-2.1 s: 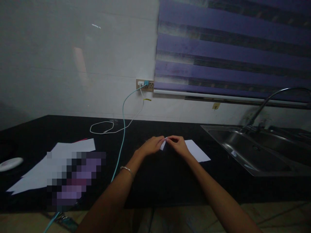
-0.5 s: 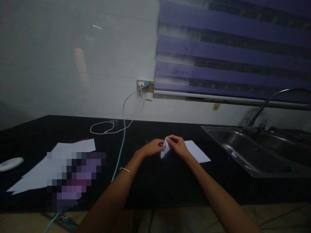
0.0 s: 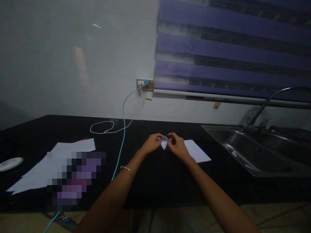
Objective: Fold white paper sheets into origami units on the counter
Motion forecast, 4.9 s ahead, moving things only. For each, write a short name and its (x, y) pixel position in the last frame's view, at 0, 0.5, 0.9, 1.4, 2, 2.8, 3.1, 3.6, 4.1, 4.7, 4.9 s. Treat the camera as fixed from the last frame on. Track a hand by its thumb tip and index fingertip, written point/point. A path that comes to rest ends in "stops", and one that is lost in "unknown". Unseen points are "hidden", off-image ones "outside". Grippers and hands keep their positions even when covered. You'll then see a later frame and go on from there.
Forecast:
left hand: (164, 139)/(165, 139) (164, 134)/(167, 142) (166, 142)/(167, 144) (167, 142)/(168, 147) (167, 144)/(168, 145) (164, 135)/(165, 143) (167, 139)/(166, 145) (168, 145)/(165, 153) (166, 142)/(163, 151) (163, 146)/(164, 137) (163, 147)/(163, 141)
right hand: (168, 141)/(166, 136) (169, 140)/(165, 137) (170, 137)/(167, 135) (168, 139)/(167, 139) (171, 136)/(170, 136) (171, 135)/(170, 134) (170, 136)/(168, 136) (168, 139)/(167, 139) (166, 142)/(165, 141) stops

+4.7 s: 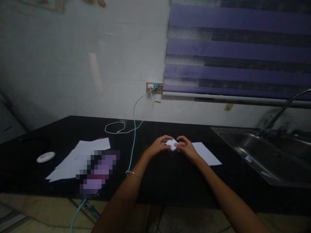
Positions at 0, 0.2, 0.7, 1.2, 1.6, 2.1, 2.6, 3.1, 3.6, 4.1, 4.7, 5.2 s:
left hand: (172, 148)/(173, 139) (172, 148)/(172, 143) (170, 147)/(170, 142) (169, 145)/(170, 142) (170, 142)/(169, 144) (170, 141)/(168, 141) (170, 142)/(170, 138) (171, 143)/(171, 138) (172, 144)/(172, 142) (174, 147)/(174, 150) (173, 148)/(170, 153) (171, 143)/(170, 148)
right hand: (176, 144)/(177, 140) (176, 144)/(177, 140) (176, 146)/(174, 141) (176, 147)/(173, 141) (176, 142)/(174, 143) (177, 140)/(176, 141) (177, 141)/(177, 142) (176, 142)/(176, 140) (174, 144)/(173, 145) (174, 144)/(174, 146) (175, 146)/(174, 150) (176, 144)/(173, 145)

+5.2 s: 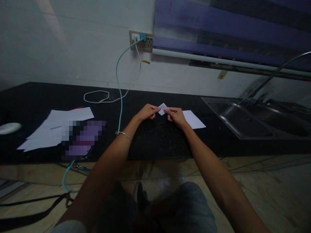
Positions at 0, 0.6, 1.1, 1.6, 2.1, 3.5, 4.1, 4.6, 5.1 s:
left hand: (161, 109)/(160, 115) (161, 110)/(162, 108) (162, 112)/(163, 112) (159, 111)/(163, 109) (159, 111)/(163, 108) (160, 108)/(164, 107) (165, 113)/(164, 117) stops
right hand: (166, 110)/(164, 112) (166, 111)/(165, 106) (165, 112)/(164, 110) stops

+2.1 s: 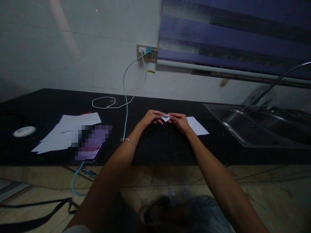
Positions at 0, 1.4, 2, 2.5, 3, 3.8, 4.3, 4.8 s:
left hand: (163, 117)/(167, 115) (164, 114)/(167, 113) (169, 119)/(168, 123) (169, 121)/(168, 124) (168, 120)/(168, 123) (169, 121)/(169, 124) (168, 118)/(168, 124) (167, 115)/(168, 125)
right hand: (170, 117)/(168, 114) (170, 116)/(169, 114) (171, 116)/(168, 113) (169, 118)/(168, 117) (170, 119)/(168, 115) (169, 116)/(168, 121) stops

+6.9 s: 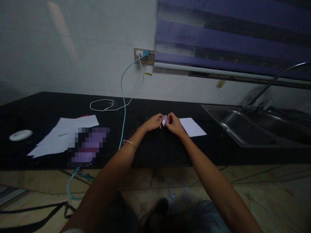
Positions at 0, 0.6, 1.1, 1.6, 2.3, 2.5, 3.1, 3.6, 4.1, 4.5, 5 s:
left hand: (165, 119)/(165, 120) (165, 114)/(167, 121) (166, 124)/(166, 121) (168, 123)/(167, 126) (166, 118)/(165, 123) (166, 117)/(164, 122) (164, 113)/(162, 118) (167, 119)/(165, 116) (167, 118)/(165, 118) (166, 119)/(164, 119) (165, 121)/(164, 120)
right hand: (166, 121)/(167, 120) (167, 119)/(166, 118) (167, 118)/(166, 118) (167, 118)/(167, 119) (166, 119)/(165, 120) (166, 119)/(165, 119) (170, 115)/(169, 115) (173, 113)/(172, 113) (171, 115)/(171, 112) (169, 119)/(170, 110) (167, 123)/(167, 118)

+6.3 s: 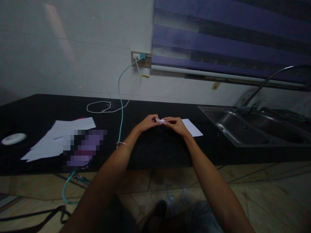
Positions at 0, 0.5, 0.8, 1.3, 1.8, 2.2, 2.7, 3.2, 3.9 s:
left hand: (163, 124)/(159, 123) (162, 122)/(159, 120) (162, 122)/(158, 119) (166, 124)/(162, 127) (160, 114)/(162, 124) (157, 112)/(159, 122) (160, 118)/(160, 123) (162, 122)/(160, 125) (163, 121)/(161, 128)
right hand: (164, 124)/(164, 123) (165, 122)/(166, 116) (165, 122)/(166, 116) (165, 121)/(167, 119) (167, 119)/(167, 118) (167, 119)/(166, 118) (165, 121)/(164, 118) (164, 122)/(163, 120) (162, 124)/(161, 124)

